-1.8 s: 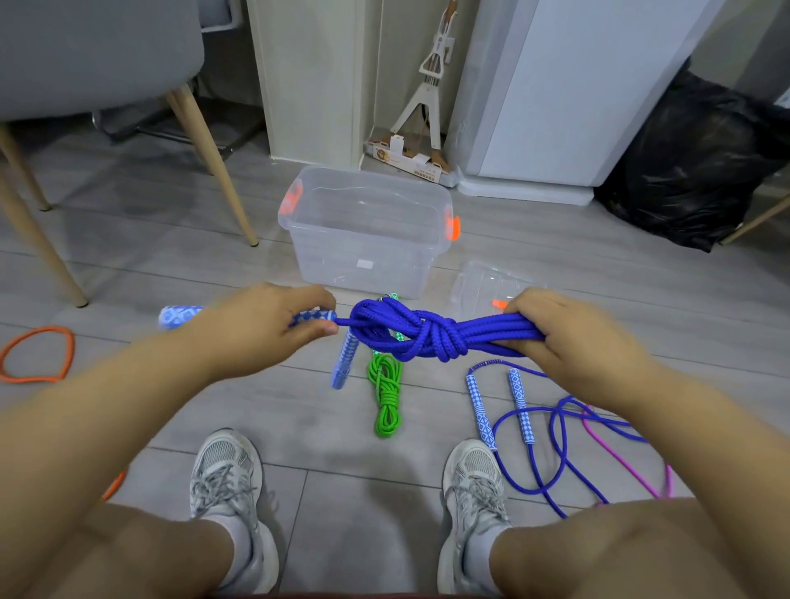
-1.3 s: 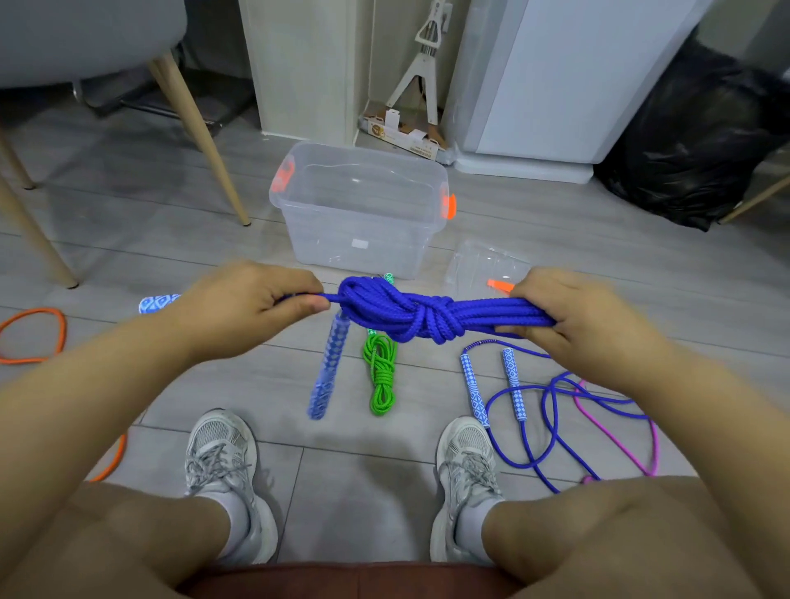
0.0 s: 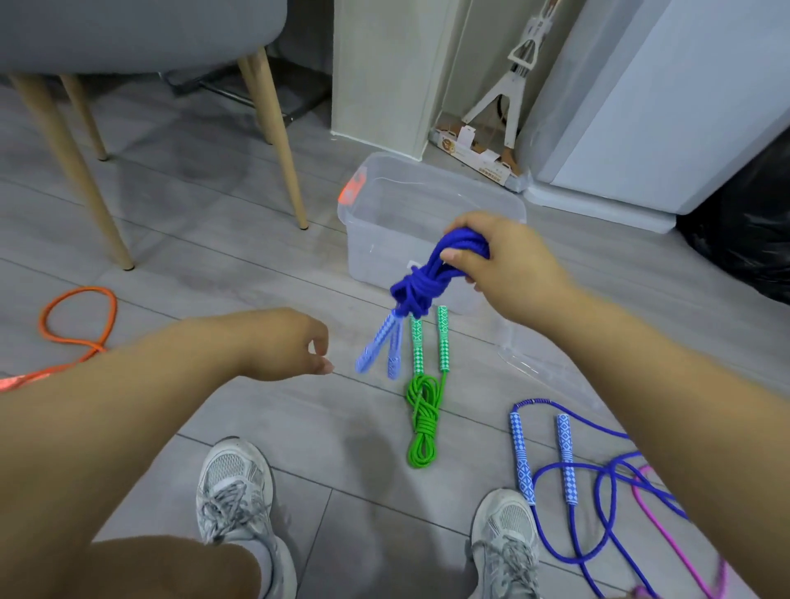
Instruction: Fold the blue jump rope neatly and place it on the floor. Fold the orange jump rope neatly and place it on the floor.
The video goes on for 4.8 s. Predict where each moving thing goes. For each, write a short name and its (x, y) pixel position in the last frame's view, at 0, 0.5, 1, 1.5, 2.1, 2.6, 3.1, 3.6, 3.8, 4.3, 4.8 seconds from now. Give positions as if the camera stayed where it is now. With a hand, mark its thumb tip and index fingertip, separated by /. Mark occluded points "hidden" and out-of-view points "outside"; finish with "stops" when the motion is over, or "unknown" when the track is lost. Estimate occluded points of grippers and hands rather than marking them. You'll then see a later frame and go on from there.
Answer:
bundled blue jump rope: (423, 284) (385, 360) (360, 403) (359, 421) stops
orange jump rope: (86, 342) (86, 342) (86, 342) (86, 342) (86, 342) (83, 393) (95, 395) (110, 369) (108, 380) (283, 396) (466, 454)
left hand: (335, 363)/(325, 352) (309, 367)/(300, 358) (303, 398)/(296, 389) (213, 396)/(207, 389) (80, 401)/(97, 382) (73, 360)/(68, 367) (121, 380)/(111, 386) (166, 330)/(166, 331) (193, 307)/(197, 307) (356, 281)/(360, 283) (387, 296)/(382, 300)
right hand: (443, 246)/(441, 240) (391, 378)/(389, 371) (367, 448)/(360, 425) (328, 392)/(335, 376) (226, 384)/(234, 375) (223, 390)/(231, 382) (217, 394)/(224, 384) (256, 378)/(266, 367) (287, 364)/(296, 348) (340, 326)/(334, 319) (541, 364)/(565, 379)

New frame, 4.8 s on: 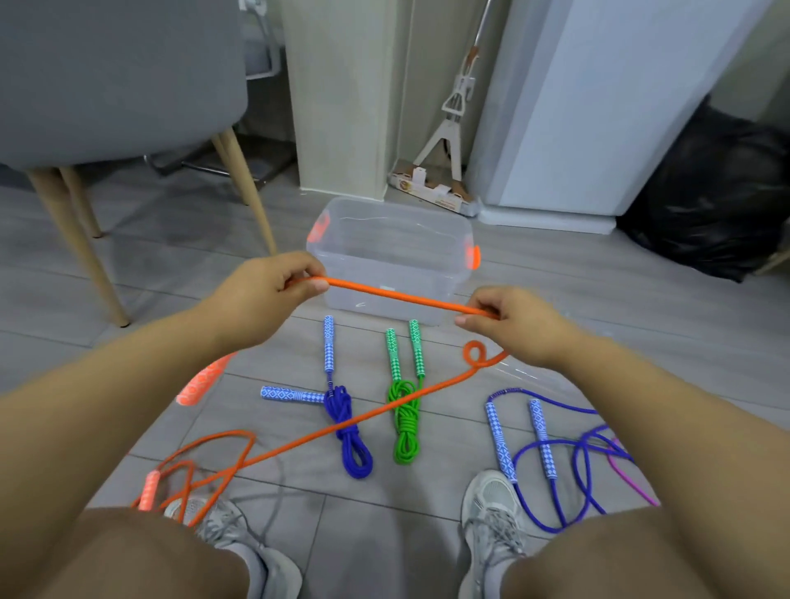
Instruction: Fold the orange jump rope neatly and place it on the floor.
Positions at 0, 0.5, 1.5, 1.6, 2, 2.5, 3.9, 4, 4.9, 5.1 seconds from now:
orange jump rope: (395, 383) (416, 273) (390, 286) (390, 284) (373, 336) (416, 330) (371, 325) (372, 328) (301, 343) (323, 364)
left hand: (326, 280)/(324, 284) (368, 308)/(374, 301) (324, 266)/(333, 275) (333, 271)/(343, 280) (378, 298)/(372, 284) (376, 306)/(375, 297) (325, 221)/(389, 245) (340, 230)/(393, 247) (301, 240)/(318, 266) (347, 262)/(366, 287)
right hand: (454, 319)/(475, 328) (465, 278)/(460, 295) (479, 315)/(485, 335) (485, 315)/(490, 335) (427, 337)/(431, 304) (403, 334)/(399, 352) (381, 339)/(373, 362) (385, 344)/(374, 363) (463, 342)/(480, 365) (422, 342)/(423, 357)

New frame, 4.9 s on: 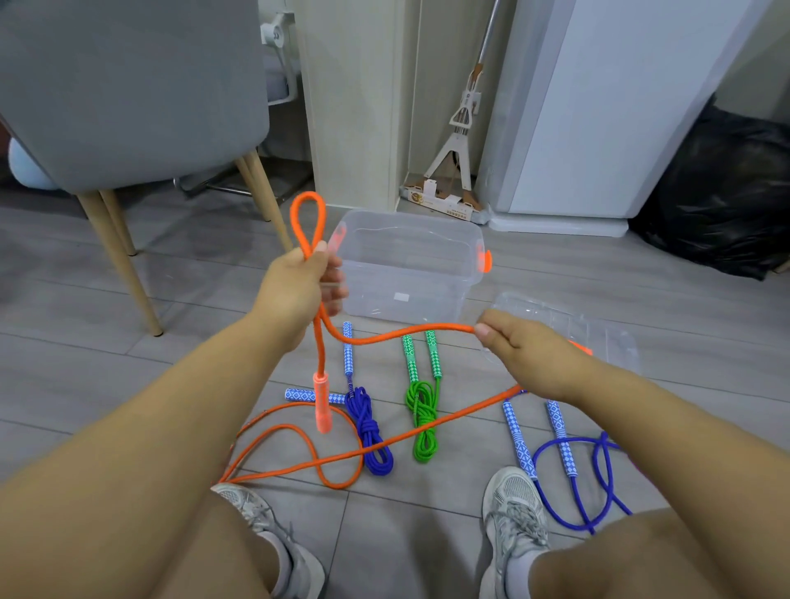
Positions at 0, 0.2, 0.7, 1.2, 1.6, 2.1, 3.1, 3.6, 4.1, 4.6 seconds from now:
orange jump rope: (328, 327) (348, 345) (374, 352) (380, 318) (333, 291) (346, 288) (379, 285) (316, 277) (349, 319) (386, 329)
left hand: (326, 240)/(341, 263) (367, 258)/(384, 280) (406, 276)/(419, 301) (394, 274)/(401, 302) (343, 244)/(352, 274) (383, 271)/(364, 280) (396, 248)/(400, 248) (307, 233)/(319, 240) (359, 263)/(372, 272) (390, 279)/(397, 301)
right hand: (474, 328)/(491, 349) (436, 327)/(438, 342) (400, 311)/(411, 340) (422, 324)/(434, 334) (464, 322)/(482, 339) (466, 277)/(446, 273) (402, 286)/(422, 279) (475, 343)/(462, 352) (418, 323)/(418, 330) (385, 314)/(396, 306)

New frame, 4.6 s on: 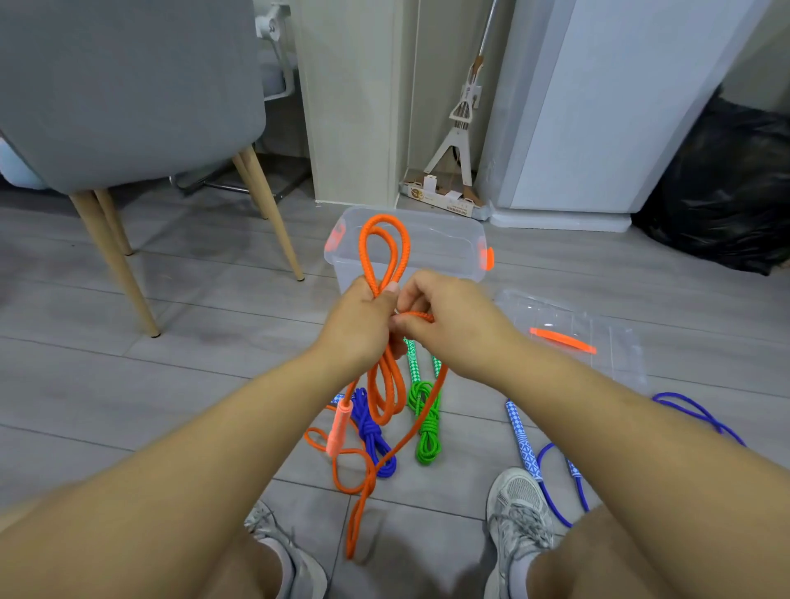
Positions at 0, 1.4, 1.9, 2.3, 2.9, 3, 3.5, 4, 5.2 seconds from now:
orange jump rope: (388, 333) (374, 306) (377, 296) (340, 287) (336, 299) (347, 299) (392, 321) (344, 308) (383, 306)
left hand: (391, 281)/(398, 303) (393, 261)/(386, 285) (397, 252)/(397, 263) (341, 246)/(355, 244) (346, 257)/(356, 261) (360, 262)/(367, 271) (402, 273)/(412, 306) (367, 266)/(363, 287) (397, 273)/(392, 302)
right hand: (386, 318)/(398, 309) (431, 271)/(425, 259) (408, 288)/(407, 270) (439, 327)/(434, 336) (448, 340)/(444, 344) (433, 327)/(429, 334) (395, 309)/(413, 299) (473, 321)/(479, 319) (444, 265)/(445, 243)

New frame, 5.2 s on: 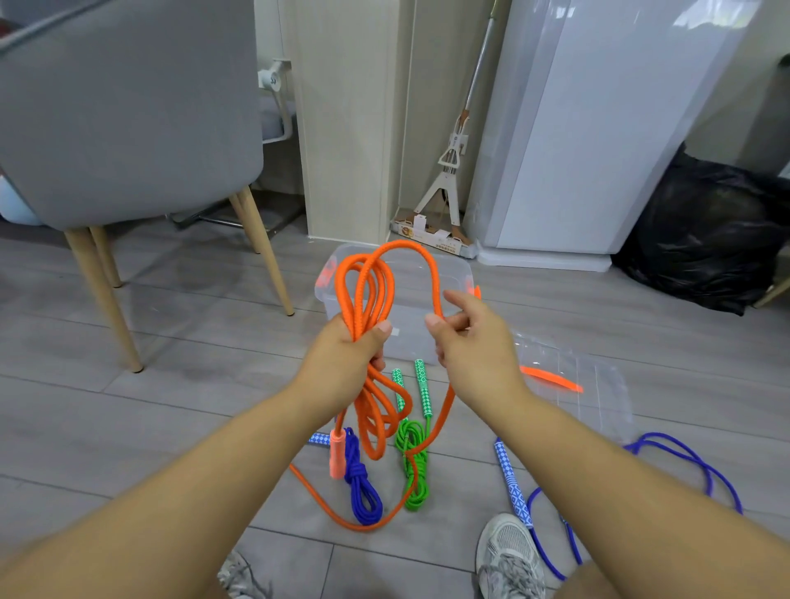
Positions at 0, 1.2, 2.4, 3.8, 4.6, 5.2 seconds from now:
orange jump rope: (370, 350) (328, 331) (368, 370) (372, 351) (349, 339) (328, 330)
left hand: (384, 318)/(378, 346) (336, 295)/(349, 310) (393, 328)/(392, 357) (400, 317)/(386, 344) (366, 295)/(371, 284) (341, 288)/(351, 309)
right hand: (429, 311)/(431, 289) (462, 375)/(464, 393) (388, 348)/(390, 348) (425, 317)/(425, 321) (413, 358)/(417, 366) (436, 388)/(426, 398)

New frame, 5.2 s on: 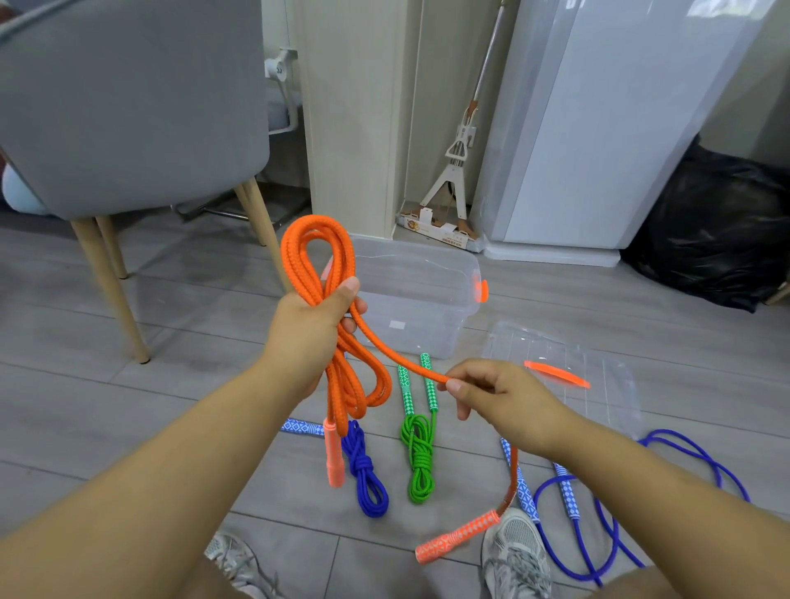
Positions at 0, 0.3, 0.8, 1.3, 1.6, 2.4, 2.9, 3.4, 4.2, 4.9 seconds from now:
orange jump rope: (337, 321) (355, 329) (354, 330) (374, 333) (358, 333) (360, 370) (395, 418) (354, 350) (324, 323) (377, 385)
left hand: (350, 279)/(361, 300) (372, 288)/(375, 300) (372, 291)/(368, 296) (402, 306)/(397, 328) (376, 294)/(385, 296) (410, 356)/(374, 357) (411, 464)/(387, 439) (391, 356)/(371, 318) (349, 282)/(336, 297) (409, 320)/(407, 385)
right hand: (446, 381)/(436, 392) (424, 369)/(418, 370) (443, 359)/(437, 368) (404, 359)/(392, 358) (430, 361)/(420, 372) (454, 295)/(438, 300) (432, 279)/(418, 269) (407, 359)/(402, 363) (426, 385)/(407, 387) (409, 327)/(405, 319)

